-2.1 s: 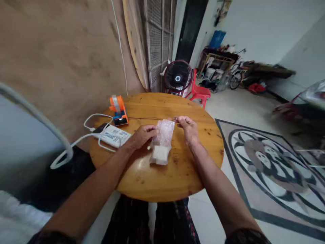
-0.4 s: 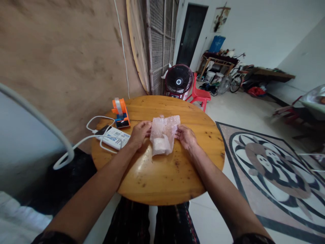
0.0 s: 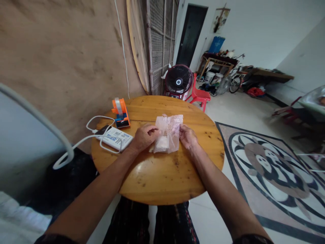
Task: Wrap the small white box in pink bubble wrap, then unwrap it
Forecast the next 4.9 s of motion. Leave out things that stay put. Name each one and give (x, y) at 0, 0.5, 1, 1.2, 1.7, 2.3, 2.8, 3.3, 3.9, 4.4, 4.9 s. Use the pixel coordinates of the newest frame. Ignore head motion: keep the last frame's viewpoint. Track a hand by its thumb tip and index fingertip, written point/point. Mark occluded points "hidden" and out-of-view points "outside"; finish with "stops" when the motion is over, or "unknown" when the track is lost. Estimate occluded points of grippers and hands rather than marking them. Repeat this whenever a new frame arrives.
pink bubble wrap sheet: (168, 133) (170, 133) (169, 133) (170, 133) (171, 134) (169, 133) (169, 133) (165, 133) (163, 137) (165, 147) (156, 131)
left hand: (160, 131)/(159, 131) (161, 136)/(160, 137) (151, 132)/(151, 131) (150, 132)/(151, 124) (163, 134)/(168, 128) (155, 132)/(157, 130) (156, 132)/(159, 131) (157, 130)/(158, 136) (162, 141)/(163, 133) (165, 157)/(165, 128) (164, 149)/(166, 134)
right hand: (179, 125)/(181, 126) (184, 119)/(182, 123) (182, 125)/(184, 126) (182, 124)/(183, 125) (181, 125)/(182, 125) (183, 125)/(183, 126) (183, 126)/(182, 126) (183, 126)/(182, 126) (182, 126)/(182, 126) (187, 120)/(190, 118) (159, 151)/(152, 146)

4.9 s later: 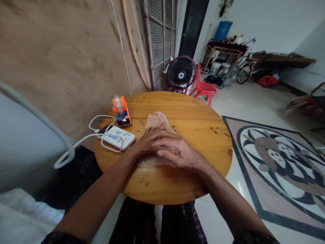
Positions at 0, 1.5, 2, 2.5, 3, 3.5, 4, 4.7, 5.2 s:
pink bubble wrap sheet: (157, 129) (167, 141) (163, 138) (165, 140) stops
left hand: (167, 147)/(168, 131) (167, 152)/(164, 125) (167, 152)/(165, 126) (164, 137)/(165, 129) (164, 139)/(161, 128) (164, 140)/(161, 128) (173, 138)/(174, 126) (172, 139)/(166, 125) (171, 138)/(166, 124)
right hand: (160, 150)/(152, 145) (203, 137)/(202, 131) (168, 131)/(167, 123) (170, 130)/(169, 123) (172, 128)/(173, 121) (174, 126)/(175, 120) (175, 126)/(174, 120) (175, 126)/(175, 122) (172, 129)/(167, 122)

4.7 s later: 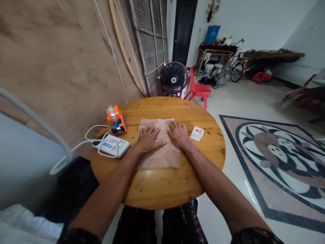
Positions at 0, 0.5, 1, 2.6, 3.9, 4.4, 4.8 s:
left hand: (165, 143)/(160, 129) (165, 142)/(160, 128) (164, 141)/(160, 130) (160, 143)/(161, 132) (145, 164)/(148, 157) (158, 159)/(159, 147) (159, 159)/(160, 147)
right hand: (168, 130)/(169, 126) (164, 133)/(160, 126) (163, 132)/(164, 125) (161, 137)/(156, 134) (167, 144)/(166, 130) (168, 145)/(166, 131) (175, 143)/(172, 138)

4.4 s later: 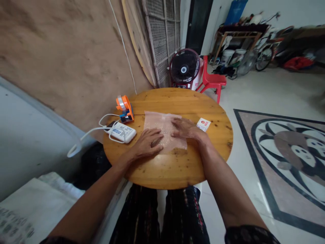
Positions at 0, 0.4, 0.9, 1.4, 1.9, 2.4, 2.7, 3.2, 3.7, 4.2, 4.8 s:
pink bubble wrap sheet: (165, 133) (161, 134) (154, 139) (157, 137) (160, 131) (161, 132) (159, 131) (154, 136) stops
small white box: (204, 125) (204, 125) (204, 125) (204, 125) (204, 125) (204, 125) (204, 125) (201, 125) (155, 146) (162, 127) (163, 128)
left hand: (161, 147)/(163, 136) (162, 147)/(163, 136) (161, 148)/(163, 138) (161, 148)/(164, 136) (160, 131)/(163, 130) (164, 137)/(162, 120) (163, 137)/(162, 120) (163, 138)/(162, 122) (163, 136)/(162, 120) stops
right hand: (172, 135)/(172, 122) (179, 134)/(177, 129) (169, 143)/(166, 137) (170, 131)/(172, 132) (172, 121)/(171, 115) (173, 121)/(172, 117) (175, 123)/(175, 117) (204, 129)/(204, 124) (162, 150)/(154, 143) (163, 133)/(159, 125) (162, 133)/(159, 125)

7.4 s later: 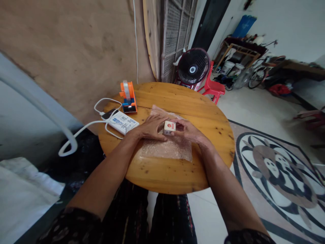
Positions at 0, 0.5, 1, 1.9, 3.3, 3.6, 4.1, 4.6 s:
pink bubble wrap sheet: (167, 138) (167, 138) (167, 138) (167, 138) (167, 124) (169, 124) stops
left hand: (166, 140)/(169, 118) (166, 140)/(169, 119) (165, 140)/(169, 119) (167, 134)/(173, 124) (164, 117)/(169, 123) (169, 128)/(168, 123) (163, 125)/(160, 127) (163, 125)/(159, 127)
right hand: (171, 134)/(168, 123) (171, 135)/(168, 124) (171, 136)/(169, 125) (171, 136)/(170, 120) (177, 125)/(179, 128) (177, 126)/(178, 128) (175, 125)/(178, 128) (175, 123)/(178, 128)

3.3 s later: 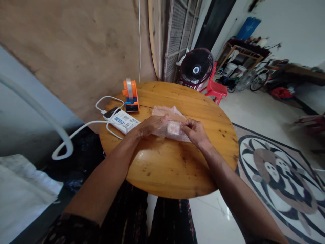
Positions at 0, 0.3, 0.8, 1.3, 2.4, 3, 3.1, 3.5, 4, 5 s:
left hand: (168, 117)/(173, 124) (173, 129)/(171, 124) (167, 126)/(164, 128) (167, 126)/(163, 127) (170, 127)/(165, 128) (171, 126)/(165, 127) (170, 126)/(163, 127) (160, 132)/(152, 138) (162, 132)/(155, 134) (167, 128)/(163, 128)
right hand: (181, 127)/(183, 129) (180, 127)/(181, 130) (179, 126)/(182, 129) (179, 125)/(182, 129) (179, 125)/(180, 124) (174, 133)/(173, 129) stops

